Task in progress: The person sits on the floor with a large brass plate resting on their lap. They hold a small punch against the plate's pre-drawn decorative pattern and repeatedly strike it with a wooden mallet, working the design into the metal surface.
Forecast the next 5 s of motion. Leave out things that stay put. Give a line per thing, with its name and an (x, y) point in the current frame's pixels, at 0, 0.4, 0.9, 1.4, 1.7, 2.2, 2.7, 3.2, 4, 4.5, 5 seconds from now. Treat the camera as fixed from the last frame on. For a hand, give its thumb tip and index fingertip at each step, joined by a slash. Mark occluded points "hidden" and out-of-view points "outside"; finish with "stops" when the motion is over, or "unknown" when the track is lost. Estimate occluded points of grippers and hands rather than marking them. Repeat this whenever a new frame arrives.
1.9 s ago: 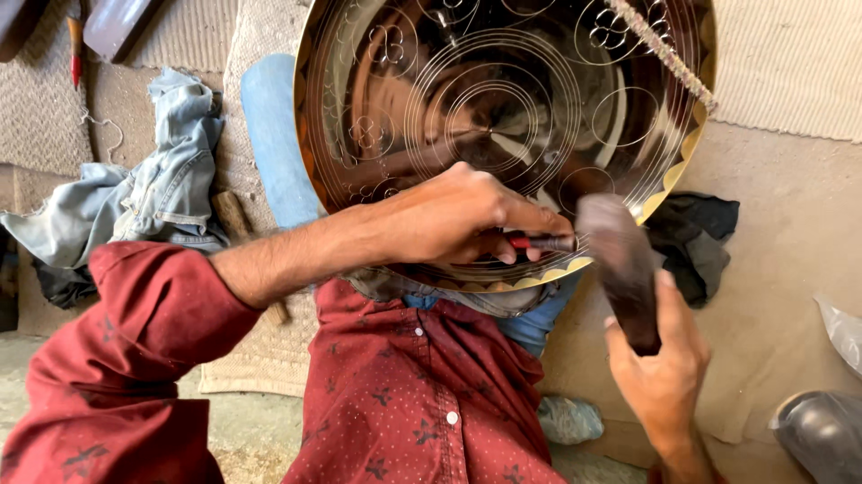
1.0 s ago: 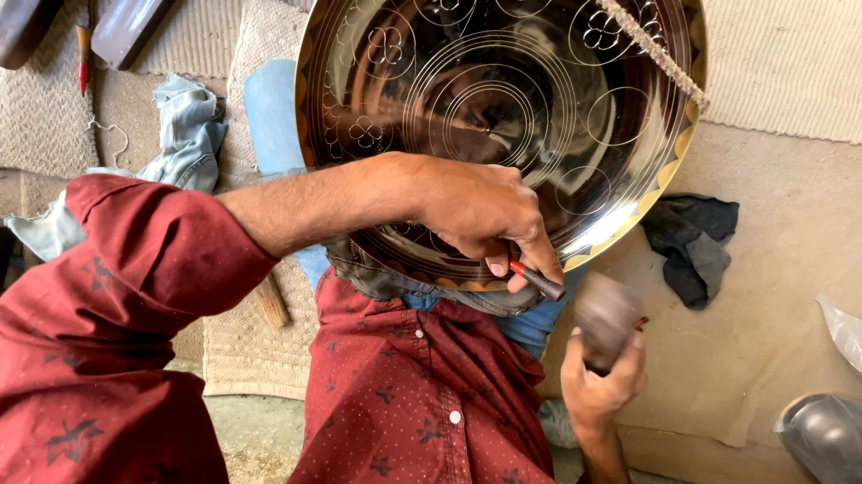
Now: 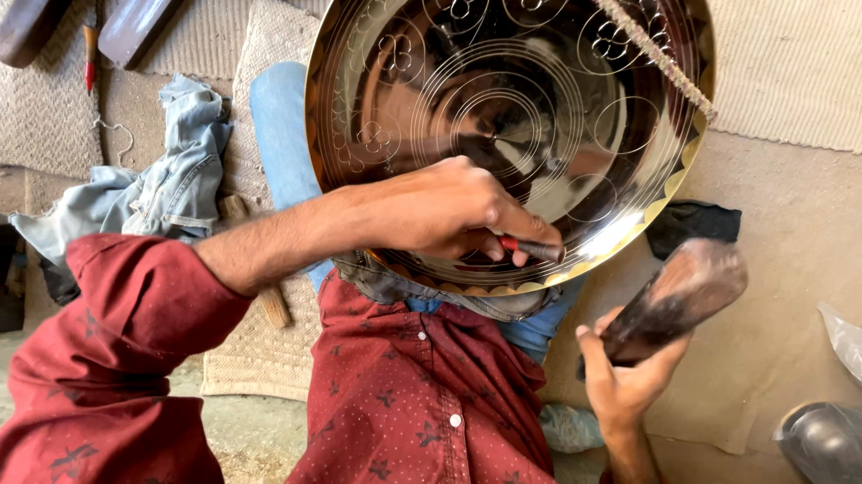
dark wooden mallet: (664, 307) (672, 206) (584, 194) (563, 185) (562, 189) (656, 284) (739, 195) (576, 199) (571, 310) (578, 305) (664, 240)
small metal punch with red band: (528, 247) (510, 206) (436, 206) (424, 213) (415, 198) (444, 199) (448, 204) (458, 202) (502, 273) (506, 252) (475, 208)
left hand: (503, 258)/(566, 241) (480, 217)/(525, 180) (451, 213)/(431, 176) (448, 219)/(408, 203) (446, 210)/(417, 186) (455, 224)/(442, 171) (453, 225)/(447, 168) (457, 224)/(461, 172) (478, 285)/(546, 261) (480, 254)/(526, 242) (464, 226)/(487, 177)
right hand: (593, 320)/(683, 287) (634, 282)/(708, 203) (688, 237)/(584, 167) (673, 228)/(553, 145) (634, 244)/(640, 156) (571, 292)/(642, 272) (636, 276)/(752, 212) (620, 273)/(626, 178) (547, 355)/(604, 311) (549, 350)/(609, 309) (618, 300)/(693, 243)

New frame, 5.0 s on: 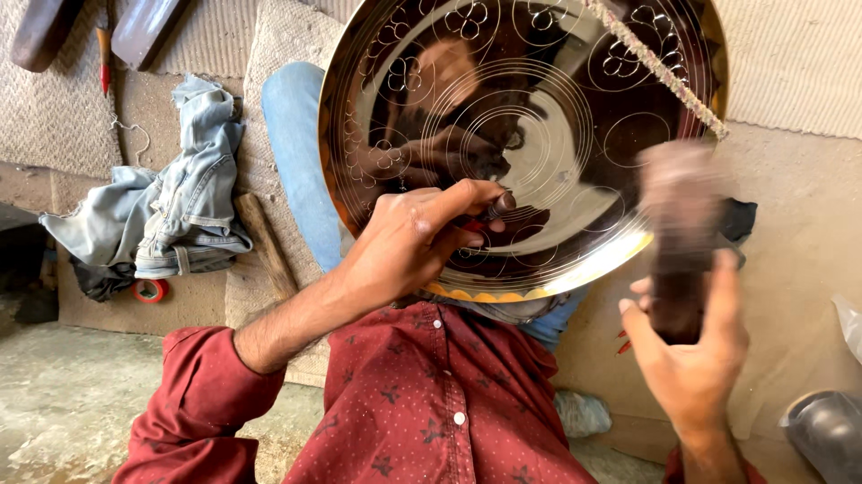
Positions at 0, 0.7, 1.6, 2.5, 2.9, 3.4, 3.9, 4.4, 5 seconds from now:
dark wooden mallet: (680, 242) (589, 223) (599, 217) (635, 280) (592, 320) (607, 269) (576, 239) (554, 203) (686, 160)
small metal punch with red band: (488, 215) (453, 213) (474, 214) (503, 238) (506, 280) (487, 222) (471, 207) (436, 214) (479, 211)
left hand: (476, 232)/(499, 185) (455, 227)/(452, 183) (467, 235)/(471, 185) (477, 250)/(525, 218) (481, 290)/(538, 272) (466, 239)/(505, 192) (463, 230)/(478, 178) (453, 228)/(429, 182) (464, 236)/(481, 184)
right hand: (631, 301)/(710, 246) (646, 270)/(612, 184) (662, 289)/(643, 205) (598, 341)/(658, 272) (556, 353)/(615, 312) (599, 319)/(664, 269) (625, 295)/(620, 214) (646, 263)/(592, 173) (659, 270)/(717, 160)

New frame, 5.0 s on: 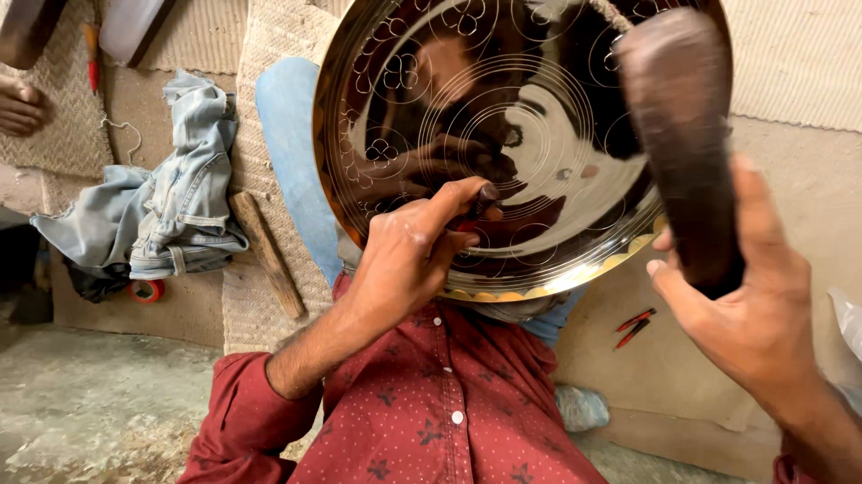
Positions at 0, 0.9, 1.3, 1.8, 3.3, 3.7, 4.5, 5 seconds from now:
dark wooden mallet: (687, 155) (712, 123) (604, 230) (637, 308) (579, 173) (587, 217) (605, 264) (578, 197)
small metal punch with red band: (478, 208) (449, 209) (494, 220) (524, 273) (452, 204) (463, 214) (479, 208) (469, 212)
left hand: (464, 234)/(480, 182) (465, 232)/(440, 189) (481, 240)/(500, 189) (494, 283)/(561, 263) (463, 235)/(444, 186) (468, 238)/(461, 187) (472, 238)/(478, 184) (470, 233)/(464, 187)
right hand: (659, 266)/(718, 155) (688, 226)/(764, 90) (654, 295)/(658, 197) (565, 352)/(615, 309) (656, 235)/(618, 148) (649, 274)/(641, 175) (611, 325)/(643, 261) (641, 269)/(616, 168)

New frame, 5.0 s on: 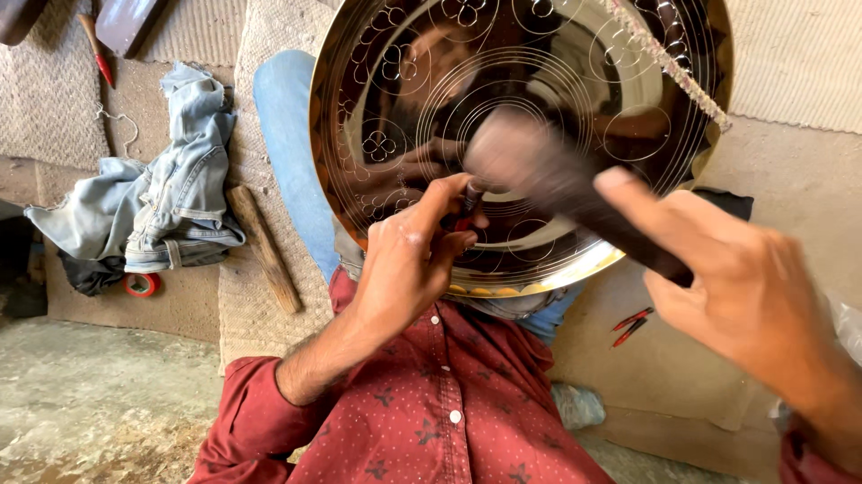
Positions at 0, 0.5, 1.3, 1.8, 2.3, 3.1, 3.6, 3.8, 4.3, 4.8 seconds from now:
dark wooden mallet: (579, 195) (545, 183) (567, 198) (631, 230) (681, 319) (657, 299) (710, 374) (711, 387) (574, 342) (602, 347)
small metal punch with red band: (467, 208) (434, 216) (450, 218) (506, 227) (528, 276) (532, 228) (539, 256) (537, 272) (519, 305) (537, 294)
left hand: (468, 230)/(463, 183) (455, 228)/(420, 196) (467, 233)/(435, 196) (498, 251)/(520, 200) (502, 288)/(562, 273) (518, 256)/(562, 212) (517, 277)/(570, 245) (507, 276)/(575, 265) (491, 310)/(564, 324) (511, 302)/(582, 299)
right hand: (642, 270)/(618, 165) (668, 239)/(571, 145) (674, 249)/(591, 151) (641, 309)/(657, 211) (596, 346)/(676, 309) (573, 299)/(640, 284) (622, 365)/(725, 372) (607, 362)/(698, 365) (564, 361)/(605, 364) (572, 355)/(641, 357)

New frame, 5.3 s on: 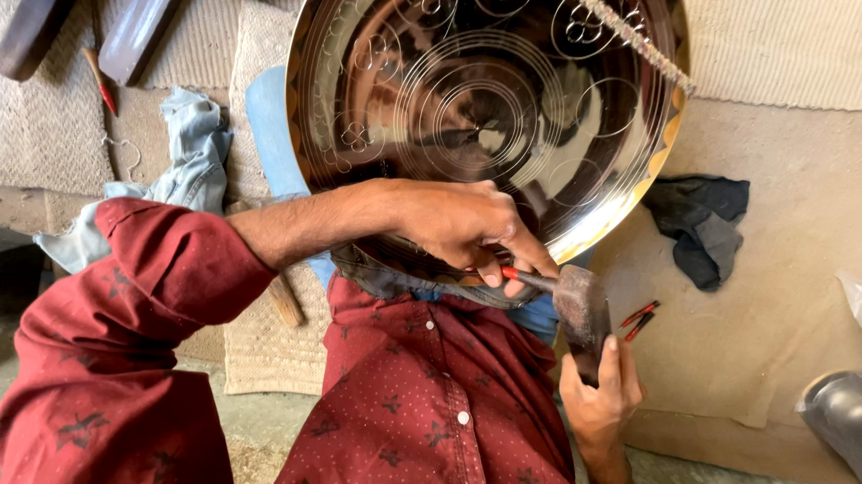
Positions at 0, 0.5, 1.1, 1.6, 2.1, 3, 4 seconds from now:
dark wooden mallet: (583, 323) (637, 293) (723, 145) (606, 221) (618, 258) (659, 217) (662, 338)
small metal punch with red band: (523, 277) (495, 205) (472, 196) (509, 214) (516, 216) (527, 219) (532, 284)
left hand: (497, 282)/(565, 279) (492, 220)/(522, 185) (480, 226)/(471, 168) (505, 242)/(525, 183) (513, 232)/(537, 188) (509, 239)/(539, 196) (505, 287)/(569, 285)
right hand: (575, 349)/(623, 339) (587, 326)/(659, 298) (651, 247)/(727, 156) (650, 295)/(650, 204) (617, 313)/(660, 250) (652, 297)/(684, 212) (597, 340)/(643, 331)

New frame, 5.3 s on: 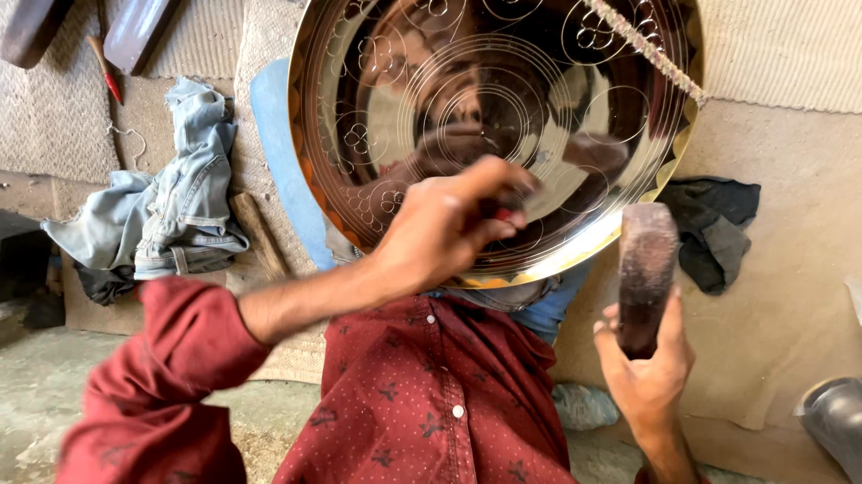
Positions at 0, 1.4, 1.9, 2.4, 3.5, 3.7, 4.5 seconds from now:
dark wooden mallet: (645, 280) (582, 176) (806, 128) (657, 243) (725, 325) (723, 298) (684, 273)
small metal punch with red band: (509, 206) (473, 201) (529, 187) (567, 216) (580, 242) (572, 233) (445, 188)
left hand: (511, 228)/(533, 191) (486, 213)/(468, 171) (517, 213)/(535, 155) (544, 241)/(593, 189) (544, 260)/(632, 238) (543, 251)/(606, 216) (444, 222)/(450, 154)
right hand: (604, 324)/(670, 278) (678, 232)/(616, 135) (740, 250)/outside (676, 311)/(729, 229) (643, 331)/(753, 317) (641, 321)/(720, 301) (584, 307)/(654, 269)

